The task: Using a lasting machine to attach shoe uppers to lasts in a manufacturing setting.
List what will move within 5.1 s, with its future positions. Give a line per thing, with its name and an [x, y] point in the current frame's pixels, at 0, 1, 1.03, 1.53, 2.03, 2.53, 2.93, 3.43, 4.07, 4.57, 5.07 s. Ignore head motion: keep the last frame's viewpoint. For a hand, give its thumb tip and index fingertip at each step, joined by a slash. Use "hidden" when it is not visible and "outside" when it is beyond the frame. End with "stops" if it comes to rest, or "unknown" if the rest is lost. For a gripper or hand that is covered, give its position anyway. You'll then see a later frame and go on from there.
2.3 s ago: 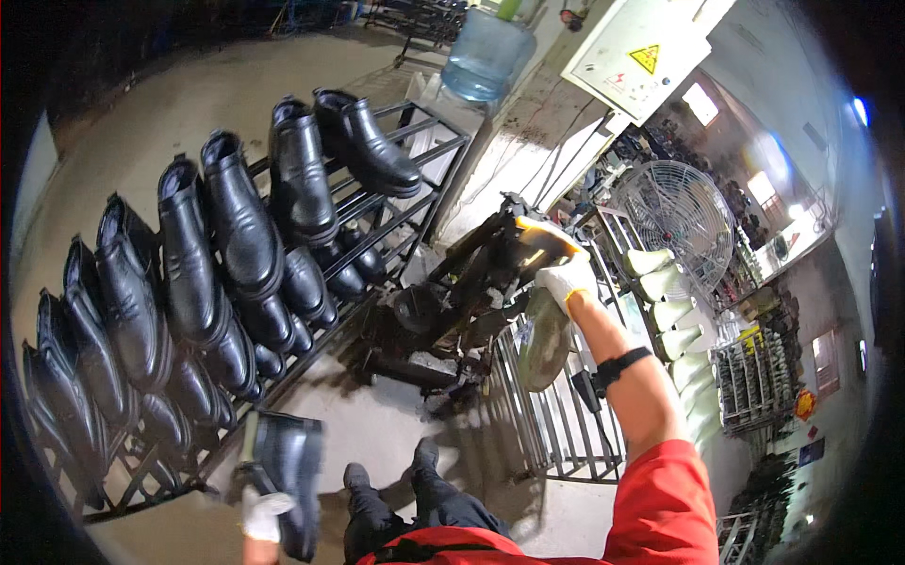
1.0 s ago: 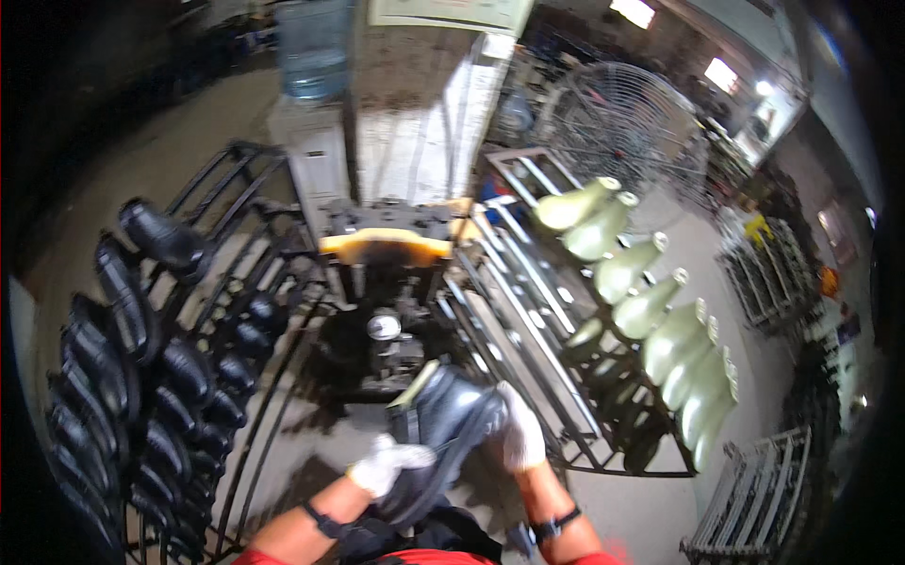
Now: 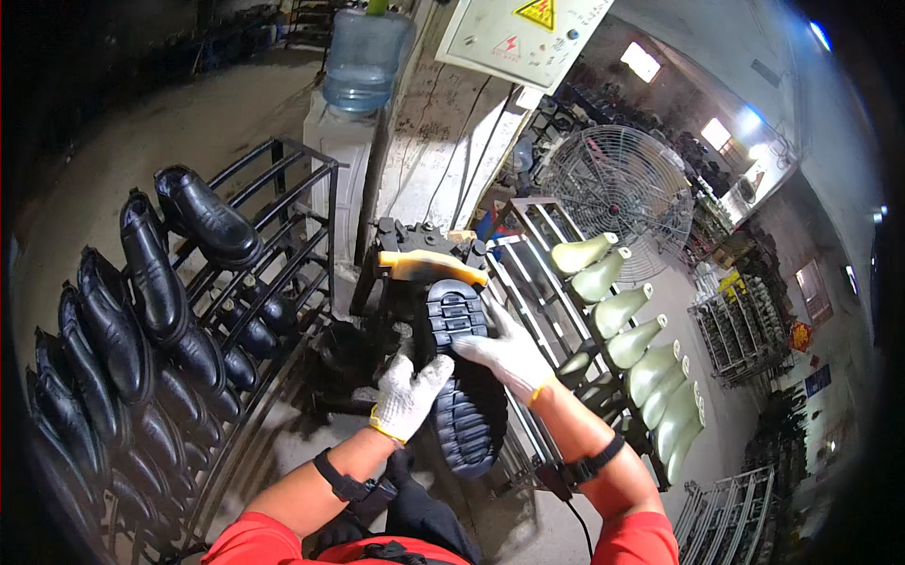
black leather shoe: [462, 379] [440, 391] [441, 394] [411, 512] outside hidden hidden hidden hidden hidden hidden
black leather shoe: hidden hidden hidden hidden hidden hidden hidden hidden [280, 303] [297, 355] [329, 425]
pale green shoe last: hidden hidden hidden [448, 373] [448, 373] [448, 373] [463, 383] [557, 343] [572, 349] stops
left hand: [439, 365]/[427, 357] [415, 412]/[419, 402] [420, 414]/[425, 408] [399, 553]/[386, 484] outside [133, 522]/[125, 522] [437, 450]/[461, 434] [546, 363]/[538, 355] [352, 402]/[341, 401] [296, 288]/[282, 283] [323, 412]/[332, 409]
right hand: [452, 349]/[471, 306] [444, 407]/[442, 389] [446, 408]/[444, 391] [411, 542]/[419, 491] [343, 513]/[343, 490] [508, 391]/[487, 382] [467, 346]/[485, 296] [505, 468]/[502, 465] [487, 454]/[483, 454] [469, 472]/[465, 470] [419, 427]/[398, 412]

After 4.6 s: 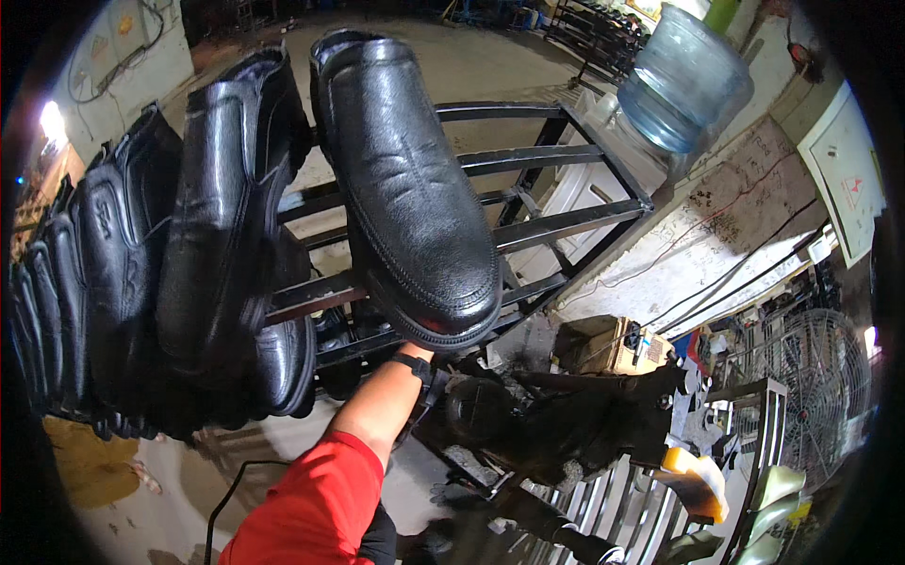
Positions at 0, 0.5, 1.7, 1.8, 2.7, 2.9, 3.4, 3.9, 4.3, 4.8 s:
black leather shoe: [415, 429] [392, 548] outside outside outside outside outside outside hidden outside
left hand: [463, 306]/[451, 289] [396, 510]/[410, 508] outside/[411, 560] [460, 544]/[475, 531] outside/[527, 559] [496, 551]/[508, 544] [474, 490]/[497, 468] outside unknown
right hand: outside outside/[483, 553] outside/[712, 564] outside/[724, 549] outside outside outside outside outside outside

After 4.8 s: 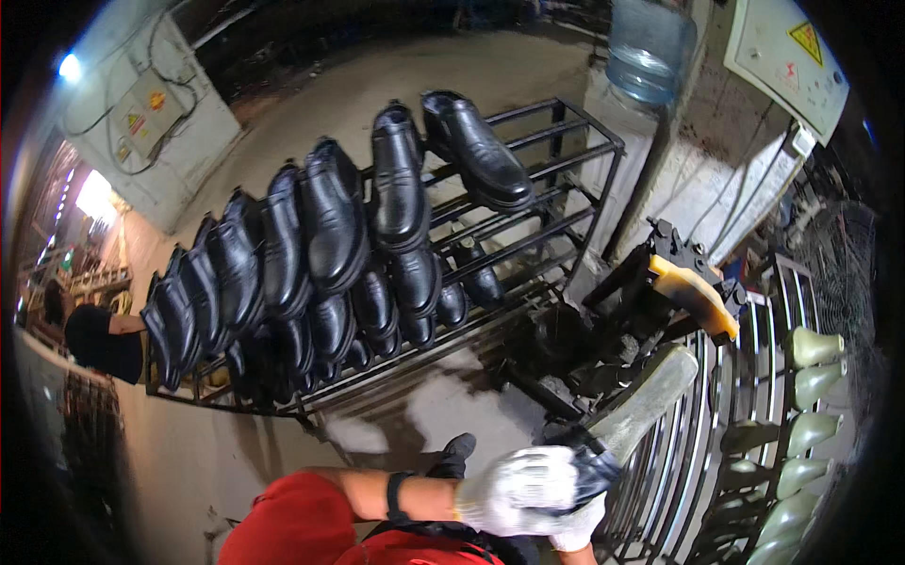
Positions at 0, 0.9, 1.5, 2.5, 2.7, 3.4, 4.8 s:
black leather shoe: [573, 473] [522, 291] [523, 261] stops
black leather shoe: hidden hidden [472, 271] [491, 472] [516, 480] [584, 511] [640, 427]
pale green shoe last: [643, 403] [643, 403] [643, 403] [607, 510] [610, 552] hidden hidden
left hand: [559, 524]/[578, 494] [525, 277]/[514, 279] [486, 258]/[452, 259] [470, 481]/[494, 470] [499, 489]/[516, 482] [574, 525]/[593, 508] [647, 407]/[648, 361]
right hand: [571, 485]/[577, 462] [561, 453]/[564, 448] [653, 420]/[657, 409] [613, 520]/[612, 508] [619, 561]/[617, 547] [623, 522]/[624, 513] [651, 417]/[659, 387]

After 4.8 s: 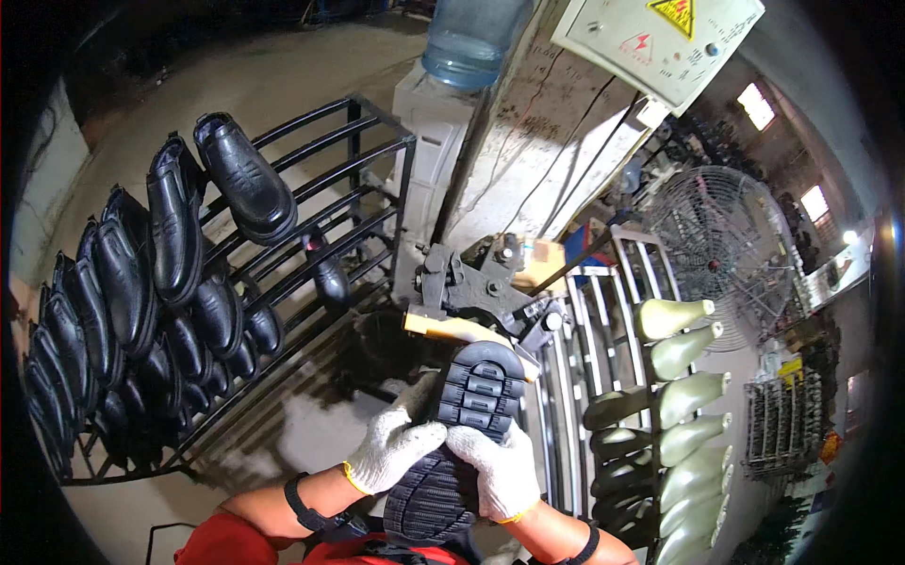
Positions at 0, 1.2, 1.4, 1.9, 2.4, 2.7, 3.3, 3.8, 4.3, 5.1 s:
black leather shoe: [455, 441] [361, 525] [330, 439] [297, 287] stops
black leather shoe: hidden hidden hidden hidden [274, 348] [352, 492] [353, 510] [445, 514] [498, 464] [500, 443]
pale green shoe last: hidden [481, 422] [481, 422] [481, 422] [481, 422] [465, 444] [482, 520] [570, 525] hidden hidden
left hand: [444, 428]/[444, 374] [351, 548]/[359, 497] [301, 437]/[314, 431] [302, 295]/[283, 294] [258, 333]/[256, 322] [354, 477]/[356, 462] [345, 508]/[351, 494] [427, 513]/[440, 505] [441, 492]/[436, 471] [449, 385]/[450, 356]
right hand: [454, 435]/[460, 401] [373, 539]/[387, 508] [343, 453]/[360, 436] [429, 488]/[442, 487] [481, 485]/[478, 485] [476, 418]/[548, 356] [490, 535]/[474, 523] [575, 523]/[575, 518] [514, 458]/[564, 413] [523, 425]/[560, 379]

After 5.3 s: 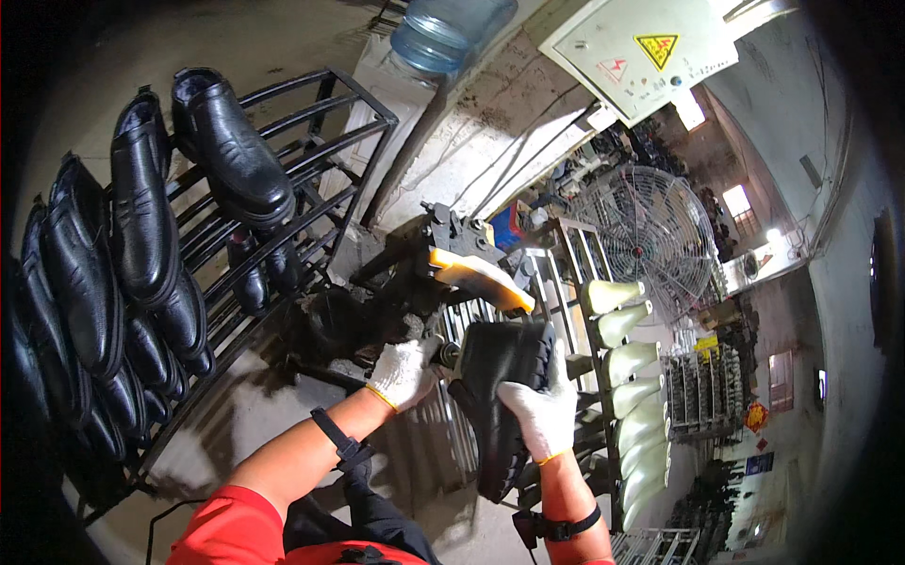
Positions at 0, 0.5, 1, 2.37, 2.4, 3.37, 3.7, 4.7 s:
black leather shoe: [501, 403] [481, 404] [451, 403] [433, 477] [418, 487] [311, 456] [233, 332] [216, 308]
pale green shoe last: hidden hidden hidden [448, 401] [448, 401] [448, 401] [448, 401] [421, 413]
left hand: [444, 372]/[434, 351] [453, 389]/[443, 380] [418, 404]/[424, 406] [385, 515]/[377, 472] [375, 525]/[371, 485] [305, 467]/[286, 460] [225, 314]/[206, 304] [278, 473]/[285, 474]
right hand: [507, 386]/[547, 342] [478, 394]/[465, 382] [457, 414]/[449, 383] [397, 508]/[410, 485] [383, 519]/[395, 497] [322, 422]/[307, 418] [358, 458]/[360, 451] [448, 352]/[512, 313]

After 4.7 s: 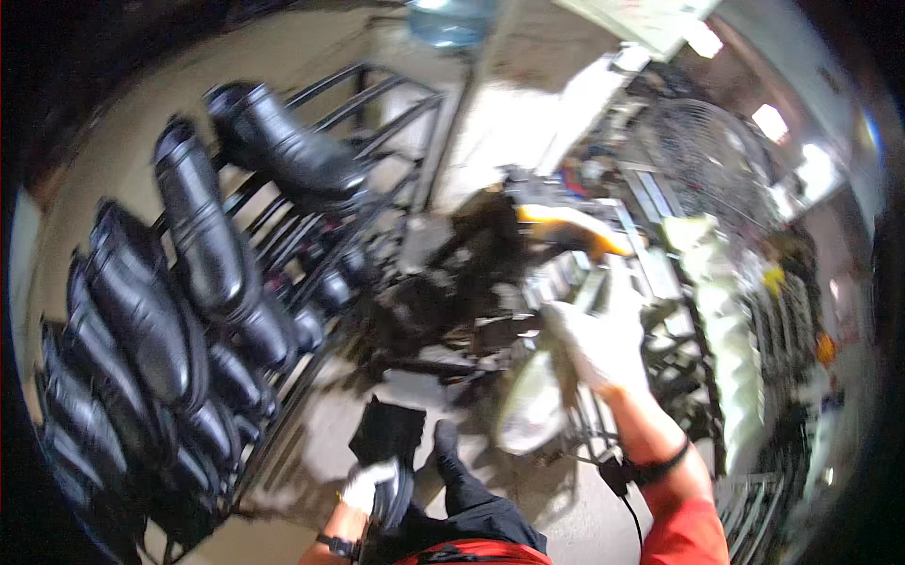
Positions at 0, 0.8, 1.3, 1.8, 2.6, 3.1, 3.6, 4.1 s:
black leather shoe: [386, 455] [469, 462] [523, 448] [616, 369] [611, 356] [599, 366] [585, 374] [558, 486]
pale green shoe last: [552, 374] [572, 433] [612, 421] hidden hidden hidden hidden hidden
left hand: [391, 468]/[398, 468] [467, 479]/[468, 458] [519, 471]/[512, 453] [545, 452]/[526, 437] [583, 348]/[557, 322] [584, 367]/[546, 320] [560, 394]/[544, 349] [526, 517]/[505, 445]
right hand: [567, 309]/[619, 259] [584, 438]/[572, 430] [627, 420]/[623, 413] [616, 356]/[649, 303] [604, 334]/[624, 268] [593, 360]/[586, 332] [589, 396]/[584, 367] [532, 497]/[547, 462]

